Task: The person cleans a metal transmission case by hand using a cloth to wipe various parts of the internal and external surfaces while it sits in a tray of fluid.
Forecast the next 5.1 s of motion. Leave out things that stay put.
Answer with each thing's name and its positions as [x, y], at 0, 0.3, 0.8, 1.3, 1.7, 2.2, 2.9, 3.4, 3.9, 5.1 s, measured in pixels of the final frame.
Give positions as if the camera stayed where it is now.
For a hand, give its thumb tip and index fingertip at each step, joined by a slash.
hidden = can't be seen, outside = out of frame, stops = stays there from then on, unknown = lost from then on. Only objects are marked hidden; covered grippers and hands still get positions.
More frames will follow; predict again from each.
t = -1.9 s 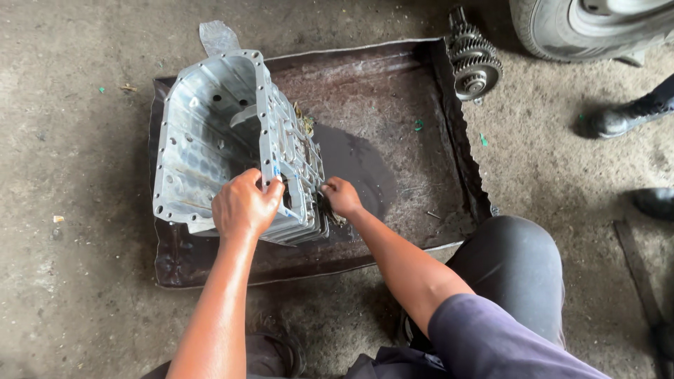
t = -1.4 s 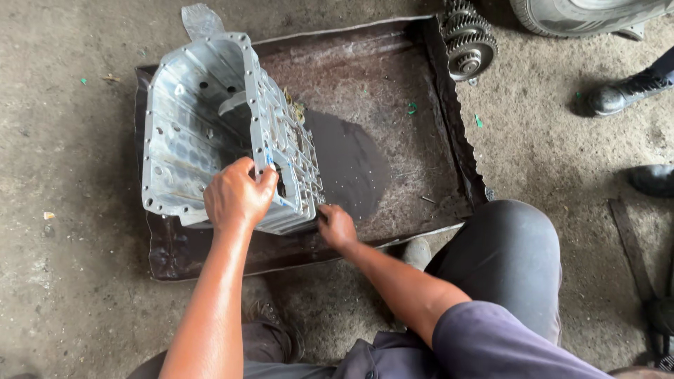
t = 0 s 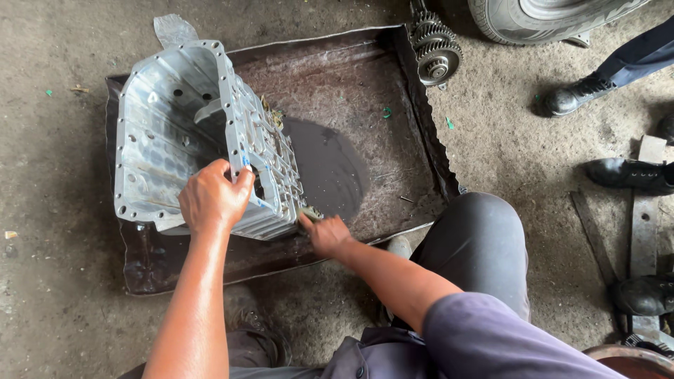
silver metal transmission case: [206, 141] [207, 141] [203, 148] [196, 144] [196, 146] [198, 147] [214, 141] [218, 143] [216, 136] [223, 118]
dark wet olive cleaning rag: [311, 216] [311, 216] [307, 216] [307, 213] [308, 216] [311, 215] [312, 210] [313, 216] [330, 207] [329, 189]
left hand: [248, 169]/[235, 178] [248, 168]/[233, 177] [247, 172]/[231, 182] [242, 170]/[226, 181] [241, 170]/[225, 182] [239, 170]/[224, 182] [234, 173]/[221, 181] [235, 172]/[224, 181] [239, 163]/[224, 176] [236, 160]/[228, 164]
right hand: [317, 236]/[302, 209] [319, 238]/[304, 214] [313, 235]/[300, 209] [306, 245]/[297, 214] [306, 249]/[302, 214] [308, 246]/[303, 212] [297, 236]/[296, 208] [315, 221]/[313, 223] [346, 198]/[344, 183] [349, 176]/[348, 166]

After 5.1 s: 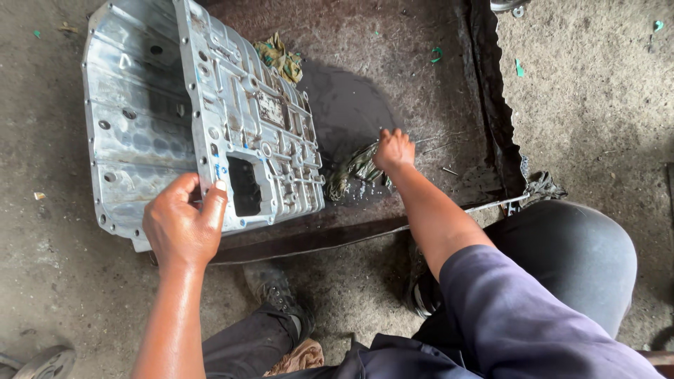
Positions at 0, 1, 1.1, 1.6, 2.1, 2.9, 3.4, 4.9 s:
silver metal transmission case: [200, 124] [210, 132] [208, 135] [205, 132] [197, 140] [189, 140] stops
dark wet olive cleaning rag: [356, 168] [293, 159] [289, 160] [283, 136] [284, 143] [292, 156] [287, 133] [292, 144]
left hand: [221, 185]/[214, 187] [231, 187]/[220, 192] [232, 187]/[219, 193] [228, 192]/[216, 194] [227, 195]/[212, 201] [230, 196]/[214, 202] [230, 196]/[215, 206] [230, 196]/[213, 208]
right hand: [380, 155]/[381, 140] [292, 154]/[289, 142] [293, 154]/[291, 143] [279, 136]/[283, 127] [281, 143]/[279, 132] [290, 158]/[282, 147] [293, 138]/[289, 124] [292, 137]/[296, 131]

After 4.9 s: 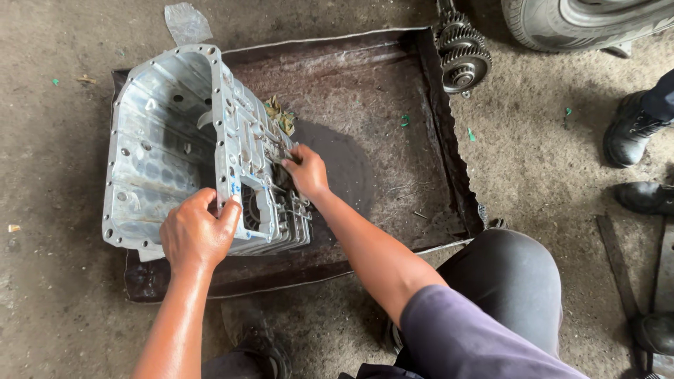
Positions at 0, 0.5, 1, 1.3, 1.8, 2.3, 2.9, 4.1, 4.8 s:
dark wet olive cleaning rag: [284, 172] [282, 167] [285, 185] [283, 177] [289, 182] [283, 178] [265, 163] [273, 161] [275, 170]
right hand: [285, 165]/[288, 160] [282, 170]/[285, 163] [275, 173]/[277, 170] [278, 177]/[277, 173] [275, 169]/[279, 160] [280, 174]/[282, 161] [260, 156]/[260, 146] [271, 156]/[273, 142] [268, 164]/[270, 151]

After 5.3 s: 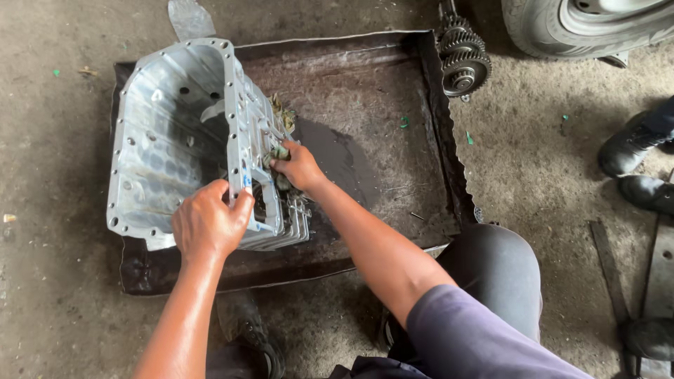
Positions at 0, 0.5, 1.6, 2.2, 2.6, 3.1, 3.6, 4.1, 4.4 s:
dark wet olive cleaning rag: [280, 166] [282, 173] [276, 172] [277, 166] [266, 156] [260, 163] [272, 161] [273, 113] [280, 138]
right hand: [270, 160]/[275, 153] [268, 161]/[276, 148] [262, 161]/[260, 153] [277, 172]/[273, 163] [264, 162]/[265, 153] [271, 168]/[264, 160] [273, 165]/[268, 157] [265, 113]/[275, 107] [270, 145]/[276, 134]

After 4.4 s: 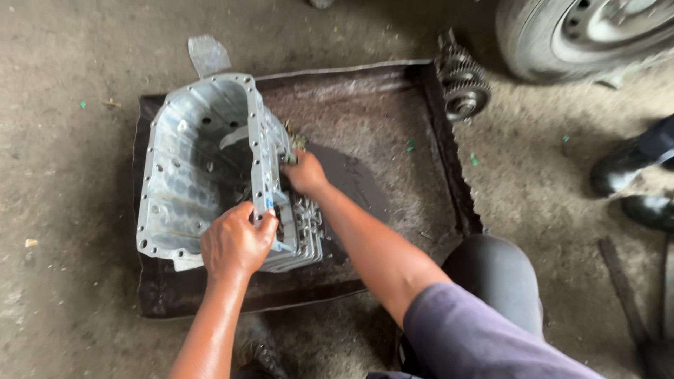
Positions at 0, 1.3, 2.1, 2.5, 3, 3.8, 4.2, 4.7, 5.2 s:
silver metal transmission case: [226, 175] [231, 186] [230, 178] [225, 193] [259, 183] [251, 177] [243, 163] [251, 162] [255, 165]
dark wet olive cleaning rag: [291, 161] [350, 243] [350, 243] [345, 243] [347, 230] [345, 232] [348, 231] [374, 239] [298, 231]
left hand: [271, 209]/[254, 218] [282, 199]/[276, 191] [248, 194]/[226, 190] [261, 202]/[233, 192] [250, 228]/[239, 203] [274, 190]/[238, 162] [269, 173]/[237, 161] [271, 174]/[237, 174] [285, 176]/[249, 186]
right hand: [282, 168]/[287, 157] [357, 240]/[357, 236] [361, 238]/[361, 232] [355, 232]/[355, 230] [354, 229]/[354, 224] [352, 227]/[354, 222] [364, 223]/[366, 220] [358, 245]/[357, 240] [299, 223]/[304, 217]

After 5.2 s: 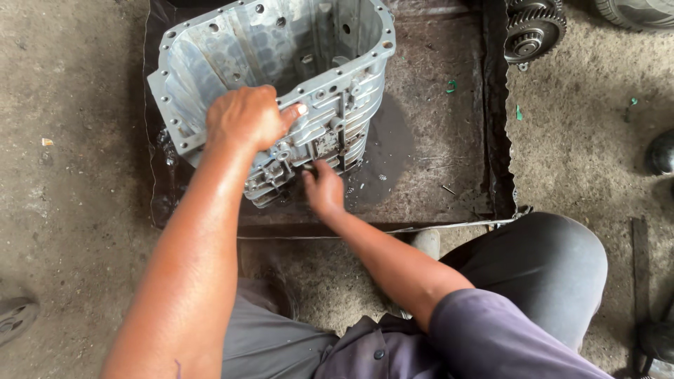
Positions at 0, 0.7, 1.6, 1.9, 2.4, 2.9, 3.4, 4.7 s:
dark wet olive cleaning rag: [305, 181] [303, 185] [308, 200] [303, 200] [304, 200] [305, 200] [298, 197] [338, 150]
left hand: [305, 109]/[266, 116] [302, 116]/[269, 118] [302, 117]/[270, 125] [305, 119]/[264, 134] [303, 120]/[269, 134] [305, 122]/[272, 135] [305, 123]/[271, 139] [307, 125]/[271, 125]
right hand: [308, 173]/[314, 169] [315, 187]/[301, 170] [318, 200]/[311, 168] [312, 203]/[306, 170] [304, 196]/[307, 167] [313, 171]/[316, 165] [307, 176]/[307, 160] [326, 164]/[329, 127]

